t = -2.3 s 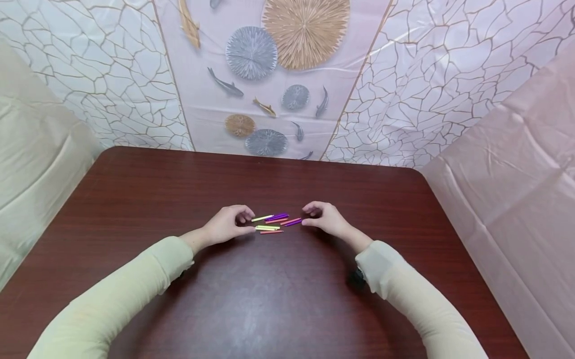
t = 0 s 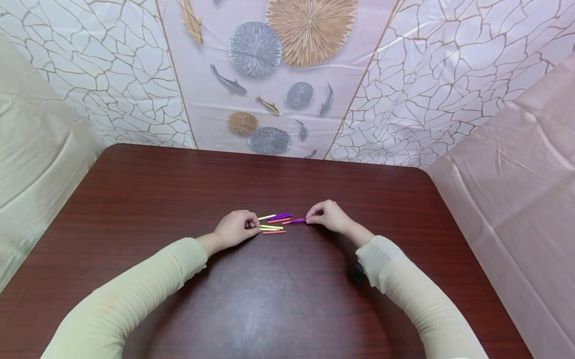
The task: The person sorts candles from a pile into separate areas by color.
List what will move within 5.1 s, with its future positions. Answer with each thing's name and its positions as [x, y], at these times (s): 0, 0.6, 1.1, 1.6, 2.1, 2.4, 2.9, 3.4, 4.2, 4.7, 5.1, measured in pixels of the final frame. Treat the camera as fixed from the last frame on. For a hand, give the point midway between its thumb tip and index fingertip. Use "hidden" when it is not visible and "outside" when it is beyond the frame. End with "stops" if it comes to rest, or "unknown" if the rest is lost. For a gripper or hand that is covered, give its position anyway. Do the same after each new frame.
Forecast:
purple candle: [297, 220] [301, 188] [305, 186] [306, 191] stops
yellow candle: [271, 230] [271, 230] [271, 230] [271, 230] [271, 230] [271, 230] [271, 230] [271, 230] [271, 230] [271, 229] [267, 216]
left hand: [265, 229] [266, 229] [266, 229] [266, 229] [266, 229] [266, 229] [266, 229] [266, 229] [266, 229] [265, 229] [262, 216]
right hand: [312, 219] [316, 190] [319, 189] [320, 192] [322, 181] [315, 185] [303, 217] stops

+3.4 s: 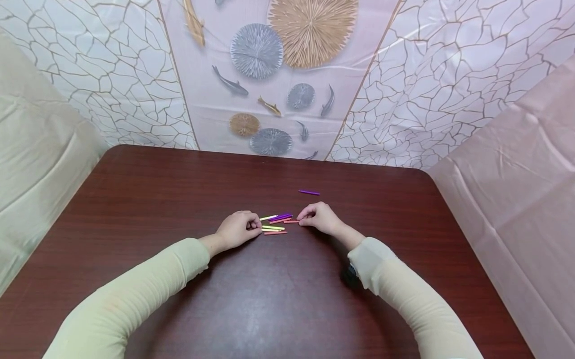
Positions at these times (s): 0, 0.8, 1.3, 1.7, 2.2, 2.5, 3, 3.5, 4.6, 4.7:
yellow candle: [273, 230] [273, 230] [272, 230] [268, 216] [246, 186] [237, 186] [233, 187] stops
left hand: [267, 230] [267, 230] [267, 229] [263, 217] [242, 187] [234, 186] [230, 188] [230, 176] [264, 221] [265, 222]

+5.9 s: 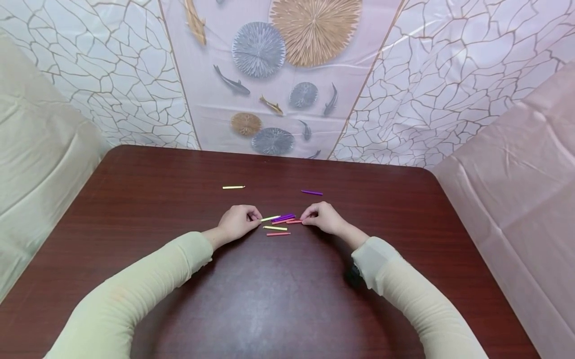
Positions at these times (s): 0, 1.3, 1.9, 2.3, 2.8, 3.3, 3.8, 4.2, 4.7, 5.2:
red candle: [295, 221] [272, 182] [270, 188] stops
yellow candle: [270, 217] [270, 218] [270, 218] [269, 218] [271, 218] [270, 219] [271, 219] [267, 215] [256, 202] [232, 187]
left hand: [268, 221] [267, 220] [267, 220] [266, 220] [266, 221] [266, 221] [266, 221] [263, 215] [252, 202] [230, 187]
right hand: [307, 220] [284, 183] [282, 187] [284, 178] [292, 202] [292, 232] stops

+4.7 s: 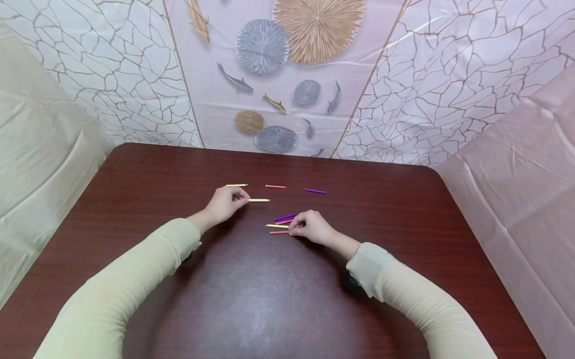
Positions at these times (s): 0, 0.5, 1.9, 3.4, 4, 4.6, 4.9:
yellow candle: [259, 200] [236, 185] [235, 189] stops
red candle: [279, 232] [279, 232] [279, 232] [279, 232] [279, 233] [284, 226] [288, 204]
left hand: [255, 200] [233, 185] [231, 190] [278, 226] stops
right hand: [295, 232] [295, 231] [295, 232] [294, 231] [295, 231] [299, 223] [303, 205]

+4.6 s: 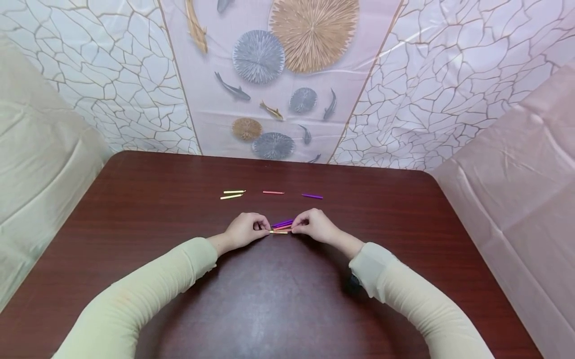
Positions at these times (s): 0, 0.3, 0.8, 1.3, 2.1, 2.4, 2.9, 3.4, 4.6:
red candle: [282, 231] [286, 210] [277, 196] stops
yellow candle: [279, 232] [278, 233] [276, 233] [275, 233] [276, 233] [276, 234] [276, 233] [277, 233] [247, 201]
left hand: [275, 231] [275, 232] [273, 233] [273, 233] [273, 232] [273, 233] [273, 233] [273, 233] [244, 203]
right hand: [297, 229] [301, 210] [292, 197] [289, 194] [290, 191] [297, 197] [299, 223] stops

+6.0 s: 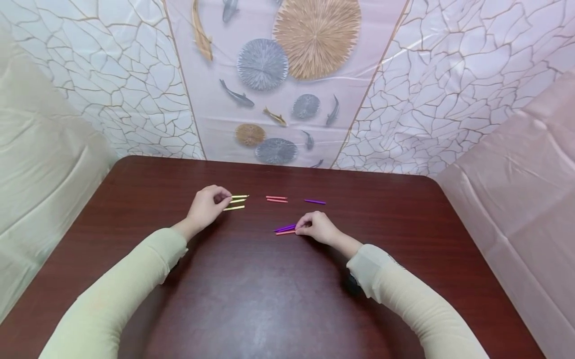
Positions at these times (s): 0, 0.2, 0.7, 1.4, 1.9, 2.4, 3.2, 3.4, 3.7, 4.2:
red candle: [286, 232] [287, 233] [293, 231] [299, 232] [301, 226] [311, 206] [288, 203] [283, 202] [279, 204] [278, 206]
left hand: [238, 199] [250, 203] [272, 221] [282, 228] stops
right hand: [301, 230] [301, 230] [308, 229] [314, 230] [316, 225] [326, 206] [304, 203] [299, 202] [294, 203] [294, 201]

